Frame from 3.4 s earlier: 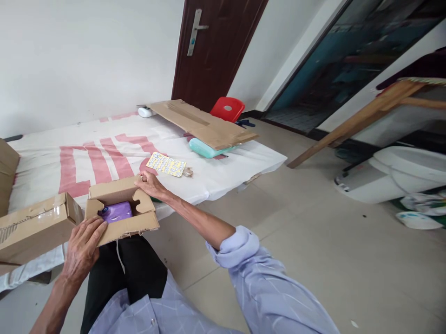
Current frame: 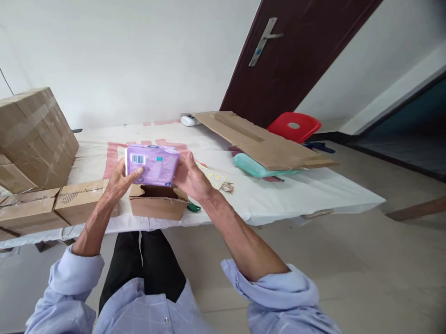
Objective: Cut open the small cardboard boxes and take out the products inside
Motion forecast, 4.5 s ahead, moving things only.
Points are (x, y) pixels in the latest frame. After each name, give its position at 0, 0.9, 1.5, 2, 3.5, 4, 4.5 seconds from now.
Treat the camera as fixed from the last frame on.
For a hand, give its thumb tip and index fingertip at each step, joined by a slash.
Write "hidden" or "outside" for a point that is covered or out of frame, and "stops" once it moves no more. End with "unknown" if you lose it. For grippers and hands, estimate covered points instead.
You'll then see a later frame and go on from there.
small cardboard box: (158, 203) (158, 203) (158, 203) (158, 203) (99, 175) (85, 157) (85, 157)
purple tissue pack: (151, 165) (149, 171) (150, 174) (149, 180) hidden hidden hidden
green utility knife: (193, 207) (193, 207) (193, 207) (193, 207) (193, 207) (193, 207) (184, 200)
small cardboard box with printed text: (82, 201) (82, 201) (82, 201) (82, 201) (82, 201) (82, 201) (96, 202)
left hand: (147, 168)/(142, 162) (136, 167)/(137, 178) (141, 194)/(140, 166) (136, 192)/(140, 176) (94, 181)/(95, 179) unknown
right hand: (178, 154)/(158, 162) (159, 171)/(156, 169) (162, 187)/(158, 159) (167, 197)/(165, 166) (127, 167)/(126, 164) (140, 206)/(137, 198) (182, 201)/(181, 197)

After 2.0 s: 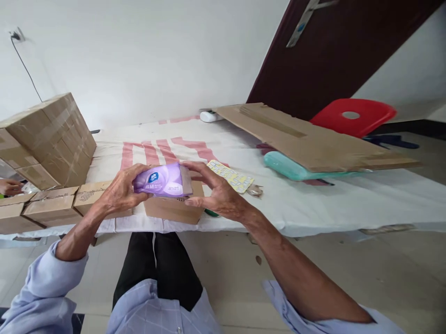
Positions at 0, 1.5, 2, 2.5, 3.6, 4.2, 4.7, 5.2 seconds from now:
small cardboard box: (174, 206) (114, 174) (103, 156) stops
green utility knife: (210, 212) (210, 212) (210, 212) (201, 202) (161, 196) (152, 198) (212, 194) (193, 205)
small cardboard box with printed text: (94, 199) (94, 199) (94, 199) (107, 199) (148, 202) (147, 204) (146, 202) (146, 200)
left hand: (148, 192)/(153, 176) (109, 180)/(110, 177) unknown
right hand: (182, 199)/(179, 166) (141, 165)/(140, 163) (153, 206)/(151, 198) (199, 203)/(198, 198) (156, 193)/(154, 197) (147, 196)/(153, 195) (205, 194)/(202, 192) (188, 197)/(185, 195)

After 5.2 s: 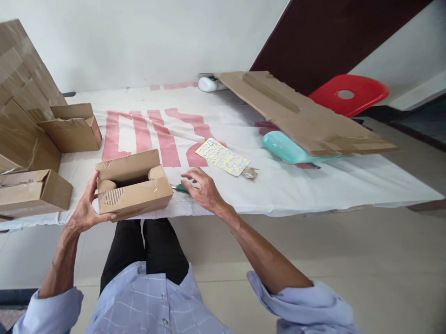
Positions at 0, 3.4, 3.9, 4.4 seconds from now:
crumpled wad of packing tape: (249, 173) (251, 164) (266, 165) (252, 169)
right hand: (181, 182)/(177, 179) (261, 161)/(259, 171) (278, 152)/(272, 163) (280, 153)/(262, 167)

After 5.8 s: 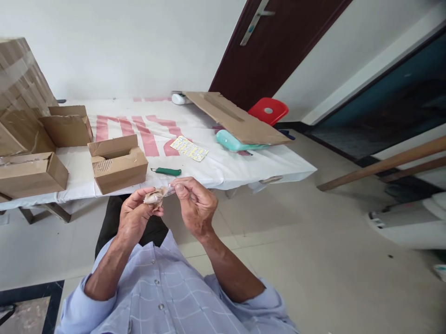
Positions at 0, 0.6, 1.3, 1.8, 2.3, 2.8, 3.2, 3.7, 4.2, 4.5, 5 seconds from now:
crumpled wad of packing tape: (157, 196) (149, 197) (149, 206) (139, 208) (154, 207) (141, 206) (139, 198) (138, 196) (142, 208) (140, 210) (142, 220)
left hand: (158, 203)/(154, 191) (146, 202)/(143, 192) (149, 219)/(149, 206) (145, 217)/(145, 204) (157, 214)/(156, 204) (147, 214)/(147, 201) (145, 197)/(144, 190) (140, 195)/(142, 183) (143, 217)/(153, 194) (142, 217)/(152, 200) (152, 225)/(143, 223)
right hand: (177, 184)/(170, 190) (166, 180)/(161, 189) (166, 183)/(159, 191) (166, 171)/(164, 181) (144, 189)/(147, 186) (149, 201)/(149, 206) (144, 206)/(147, 210) (137, 206)/(144, 214) (143, 208)/(146, 222) (148, 215)/(150, 201) (141, 213)/(146, 223)

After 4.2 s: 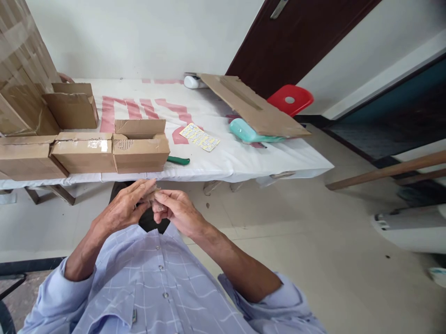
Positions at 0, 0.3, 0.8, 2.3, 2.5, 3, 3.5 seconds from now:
crumpled wad of packing tape: (150, 193) (148, 195) (150, 205) (165, 174) (174, 171) (232, 145) hidden
left hand: (150, 202)/(163, 180) (149, 202)/(161, 186) (160, 211)/(151, 208) (172, 174)/(165, 172) (178, 173)/(174, 169) (168, 166)/(172, 161) (122, 135)/(113, 116)
right hand: (153, 193)/(154, 207) (157, 200)/(160, 187) (150, 198)/(155, 208) (165, 178)/(164, 181) (174, 173)/(174, 180) (229, 149)/(230, 149) (204, 143)/(203, 139)

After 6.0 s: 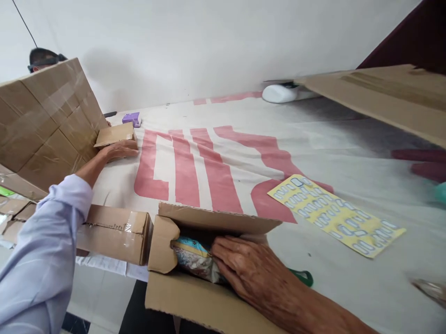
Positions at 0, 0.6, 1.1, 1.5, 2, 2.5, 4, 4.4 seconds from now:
small cardboard box: (117, 139) (104, 153) (104, 153) (104, 153) (104, 153) (104, 153) hidden hidden
small cardboard box with printed text: (206, 269) (201, 253) (201, 245) (203, 282) (203, 282) (203, 282) (203, 282) (195, 241)
cartoon-print pencil pouch: (195, 258) (204, 257) (256, 216) (254, 234) (222, 222) (190, 189) (108, 173) (104, 180)
left hand: (141, 155)/(139, 145) (168, 214)/(154, 222) (172, 220)/(169, 202) (225, 314)/(212, 186) (179, 244)/(164, 171) (140, 208)/(139, 181) (78, 190)/(79, 166) (98, 179)/(89, 178)
right hand: (216, 254)/(215, 267) (234, 246)/(220, 255) (345, 214)/(323, 210) (304, 205)/(296, 201) (338, 279)/(255, 200) (313, 244)/(243, 171) (203, 205)/(206, 152) (219, 220)/(218, 202)

